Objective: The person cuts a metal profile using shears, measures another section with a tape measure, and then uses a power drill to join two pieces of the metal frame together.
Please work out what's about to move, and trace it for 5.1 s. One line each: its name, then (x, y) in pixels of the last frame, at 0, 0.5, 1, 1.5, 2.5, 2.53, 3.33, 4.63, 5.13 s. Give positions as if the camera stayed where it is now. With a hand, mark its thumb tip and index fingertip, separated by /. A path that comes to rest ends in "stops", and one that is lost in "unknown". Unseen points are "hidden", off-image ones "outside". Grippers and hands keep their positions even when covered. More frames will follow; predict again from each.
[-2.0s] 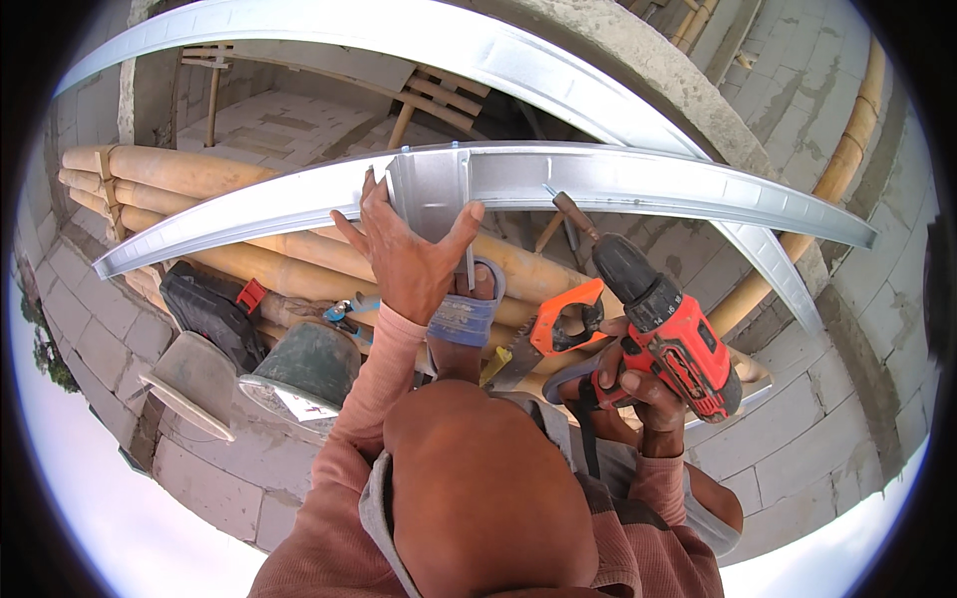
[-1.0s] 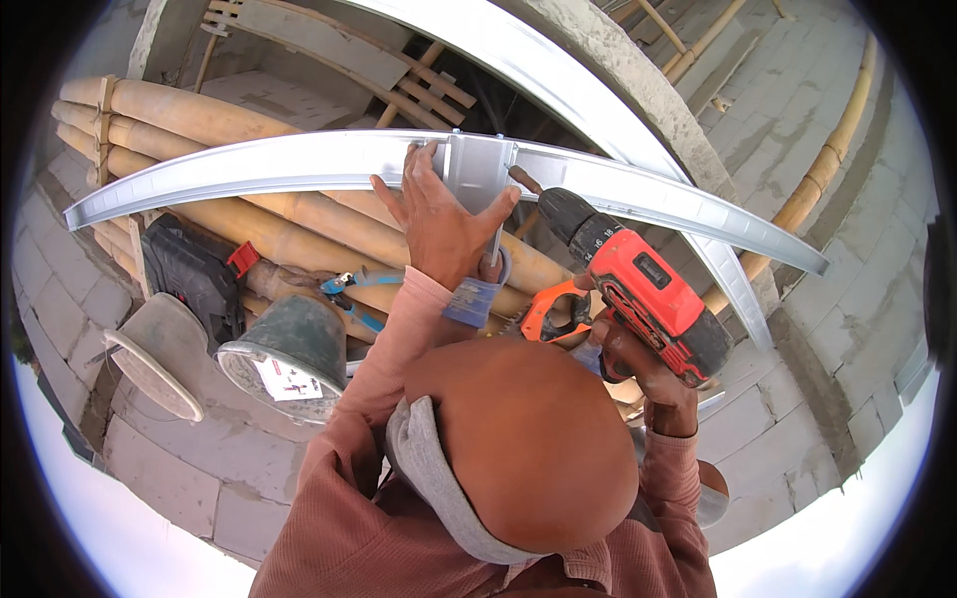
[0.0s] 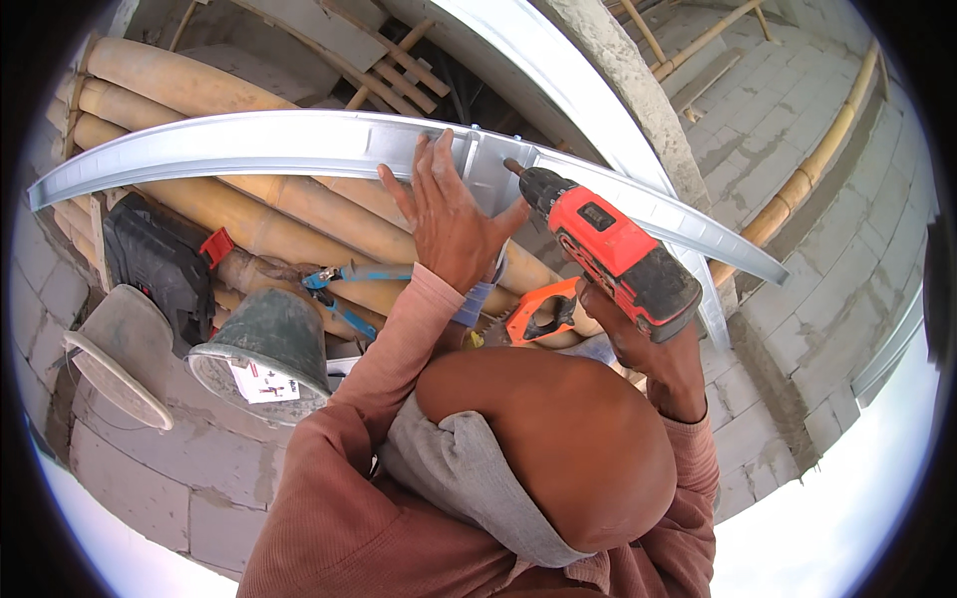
red and black cordless drill: (604, 247) (615, 254) (707, 310) (719, 313) (716, 221) (712, 217) (655, 170) (587, 100) (617, 126)
short metal channel piece: (487, 185) (487, 190) (498, 208) (503, 192) (504, 204) (506, 202) stops
left hand: (523, 202)/(446, 133) (514, 221)/(453, 156) (509, 235)/(458, 164) (503, 230)/(487, 213) (526, 245)/(466, 207) (527, 243)/(467, 206) (529, 246)/(472, 206) (535, 235)/(432, 160) (536, 235)/(437, 160)
right hand: (577, 303)/(593, 247) (586, 302)/(585, 265) (669, 352)/(662, 288) (683, 357)/(674, 299) (696, 285)/(694, 237) (695, 280)/(692, 233) (661, 235)/(651, 195) (581, 178)/(582, 155) (579, 196)/(585, 177)

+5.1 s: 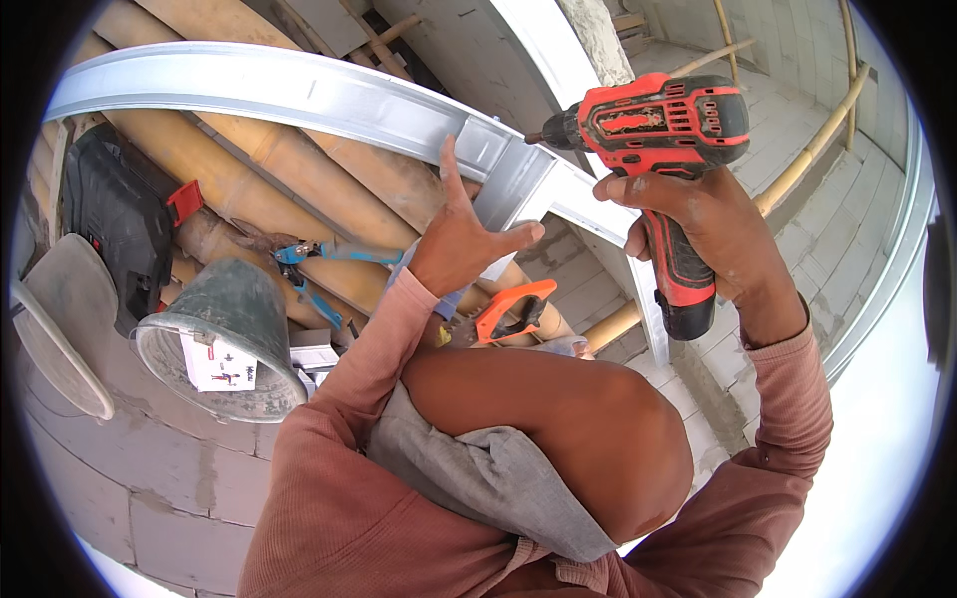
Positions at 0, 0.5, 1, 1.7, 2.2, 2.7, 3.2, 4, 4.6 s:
red and black cordless drill: (658, 141) (741, 214) (699, 358) (600, 303) (688, 371) (663, 365) (673, 360) (646, 258) (642, 250)
short metal channel piece: (513, 194) (496, 191) (524, 216) (540, 215) (532, 220) (522, 221) (535, 220) (559, 217) (560, 220)
left hand: (536, 231)/(441, 145) (519, 220)/(437, 142) (545, 242)/(465, 160) (559, 252)/(476, 169) (541, 256)/(473, 166) (537, 255)/(457, 160) (547, 245)/(495, 202) (577, 252)/(488, 167) (578, 252)/(497, 170)
right hand: (623, 191)/(615, 178) (712, 253)/(686, 213) (677, 383)/(671, 340) (575, 338)/(579, 309) (654, 386)/(651, 344) (640, 383)/(624, 351) (646, 379)/(631, 347) (601, 295)/(613, 254) (598, 286)/(609, 246)

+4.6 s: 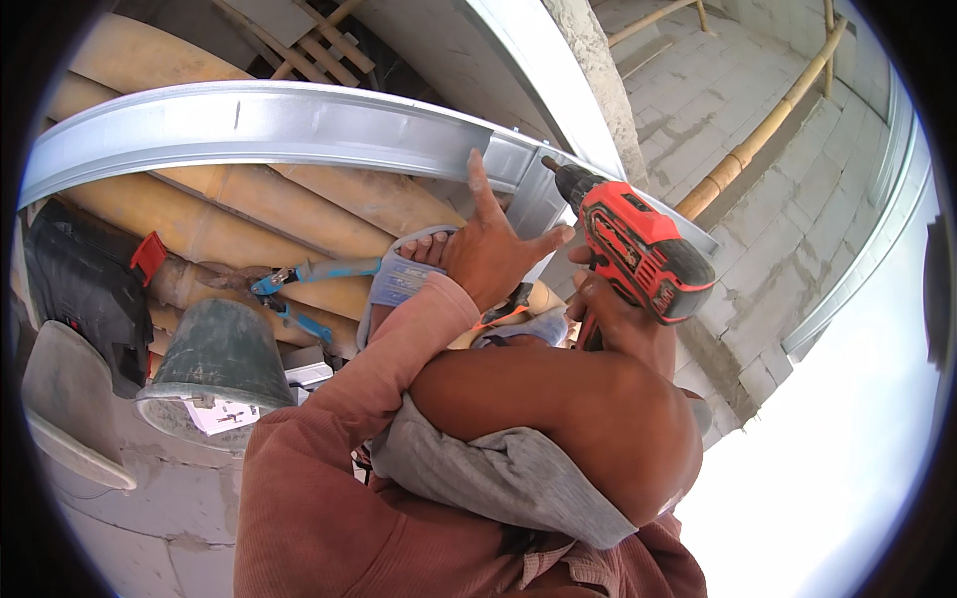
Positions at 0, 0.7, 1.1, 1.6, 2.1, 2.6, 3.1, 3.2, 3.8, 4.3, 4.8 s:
red and black cordless drill: (628, 239) (609, 228) (594, 226) (562, 266) (540, 269) (546, 263) (549, 262) (549, 265) (534, 274) (585, 258) (643, 222)
short metal channel piece: (538, 206) (526, 210) (519, 209) (531, 197) (501, 207) (502, 212) (483, 206) (499, 209) (502, 201) (514, 196) (538, 213)
left hand: (561, 237)/(465, 160) (535, 244)/(454, 161) (504, 172)/(509, 90) (515, 176)/(478, 141) (495, 170)/(500, 128) (479, 187)/(550, 155) (462, 179)/(527, 147) (474, 187)/(541, 147) (470, 165)/(471, 122) (512, 174)/(477, 134) (529, 191)/(498, 127)
right hand: (586, 281)/(594, 235) (577, 264)/(575, 256) (563, 274)/(576, 235) (540, 315)/(599, 224) (543, 311)/(583, 228) (539, 298)/(579, 230) (544, 298)/(577, 232) (544, 298)/(578, 230) (538, 310)/(578, 231) (551, 303)/(588, 235) (599, 253)/(597, 244)

